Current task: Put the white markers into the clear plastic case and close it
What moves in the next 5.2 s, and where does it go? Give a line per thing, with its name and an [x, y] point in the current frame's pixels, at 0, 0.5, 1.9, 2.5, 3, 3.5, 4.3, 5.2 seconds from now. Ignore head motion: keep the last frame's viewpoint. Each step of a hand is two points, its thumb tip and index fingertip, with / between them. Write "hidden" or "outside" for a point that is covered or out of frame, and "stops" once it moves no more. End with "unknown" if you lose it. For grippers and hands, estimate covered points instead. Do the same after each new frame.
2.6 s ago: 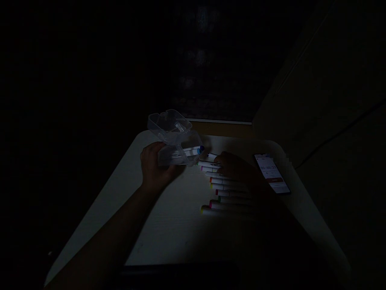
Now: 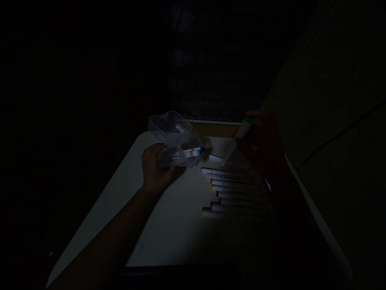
white marker with green cap: [237, 140] [223, 147] [202, 155] [199, 156] [184, 159] stops
white marker with indigo cap: [224, 160] [224, 160] [224, 160] [224, 160] [224, 160] [224, 160] [229, 147] [237, 140]
right hand: [236, 140]/[241, 115] [228, 146]/[239, 131] [216, 156]/[211, 150] [215, 157]/[211, 150] [222, 149]/[217, 147] [222, 162]/[218, 156] [228, 146]/[224, 128] [239, 139]/[240, 131]

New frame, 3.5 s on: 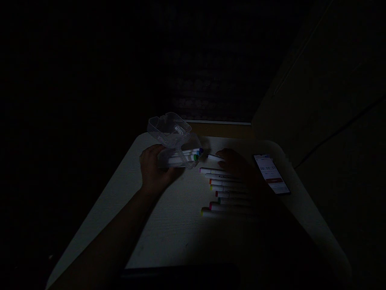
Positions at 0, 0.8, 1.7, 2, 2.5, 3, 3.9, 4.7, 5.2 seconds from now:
white marker with indigo cap: [222, 160] [227, 147] [233, 141] [230, 143] [219, 146] [210, 149] [191, 162] [181, 163] [180, 163]
right hand: [221, 162]/[217, 155] [226, 146]/[222, 129] [236, 139]/[237, 131] [234, 144]/[236, 136] [226, 149]/[226, 137] [218, 151]/[216, 133] [213, 158]/[207, 152] [205, 164]/[198, 159] [202, 167]/[195, 166]

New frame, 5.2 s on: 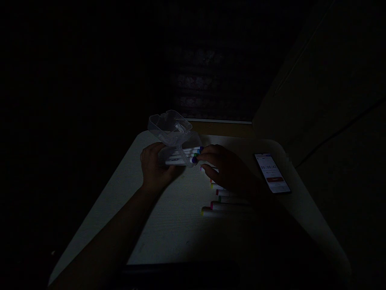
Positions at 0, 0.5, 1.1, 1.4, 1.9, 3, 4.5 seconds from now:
white marker with pink cap: [221, 172] [221, 172] [221, 171] [221, 171] [229, 155] [247, 132] [187, 147]
right hand: [203, 166]/[196, 164] [208, 166]/[203, 160] [215, 176]/[213, 170] [215, 176]/[212, 172] [223, 158]/[222, 156] [249, 129]/[280, 103] [219, 147]/[216, 145]

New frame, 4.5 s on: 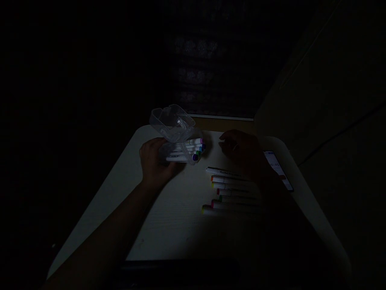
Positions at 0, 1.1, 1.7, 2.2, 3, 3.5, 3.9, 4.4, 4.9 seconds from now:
white marker with grey cap: [229, 173] [225, 173] [233, 143] [226, 136] [202, 146] [187, 148] stops
white marker with orange cap: [233, 180] [233, 180] [233, 180] [233, 180] [233, 180] [233, 180] [233, 180] [230, 177] [238, 155]
right hand: [222, 143]/[218, 141] [215, 172]/[208, 169] [243, 136]/[237, 116] [241, 130]/[240, 116] [221, 147]/[212, 140] [219, 156]/[214, 150] [218, 174]/[213, 168] [214, 172]/[208, 171] [226, 151]/[221, 149]

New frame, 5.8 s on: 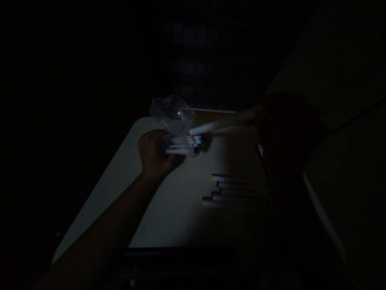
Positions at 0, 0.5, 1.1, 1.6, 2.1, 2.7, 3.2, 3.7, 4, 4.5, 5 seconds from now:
white marker with orange cap: [229, 122] [199, 140] [182, 143] stops
white marker with yellow cap: [235, 180] [235, 180] [235, 180] [232, 179] [229, 179] [232, 154] [231, 155] [229, 151] [227, 147] [231, 142] [232, 140]
right hand: [255, 113]/[255, 106] [216, 140]/[211, 137] [212, 147]/[208, 150] [209, 177]/[203, 171] [217, 178]/[209, 174] [224, 153]/[216, 150] [228, 140]/[221, 138] [232, 136]/[226, 132] [235, 134]/[228, 129] [242, 126]/[236, 120] [241, 126]/[235, 122]

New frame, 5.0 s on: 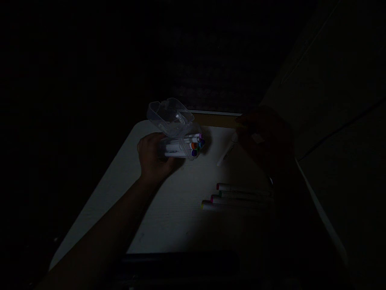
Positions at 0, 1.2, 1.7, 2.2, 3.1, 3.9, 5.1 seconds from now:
white marker with yellow cap: [231, 144] [236, 130] [214, 136] [177, 148] [177, 150] [177, 148] [175, 147]
white marker with red cap: [242, 189] [242, 189] [242, 189] [242, 189] [235, 181] [231, 142] [225, 125]
right hand: [240, 129]/[234, 126] [277, 109]/[274, 105] [235, 128]/[235, 125] [223, 141]/[217, 144] [221, 178]/[216, 178] [233, 138]/[228, 131] [245, 123]/[258, 115]

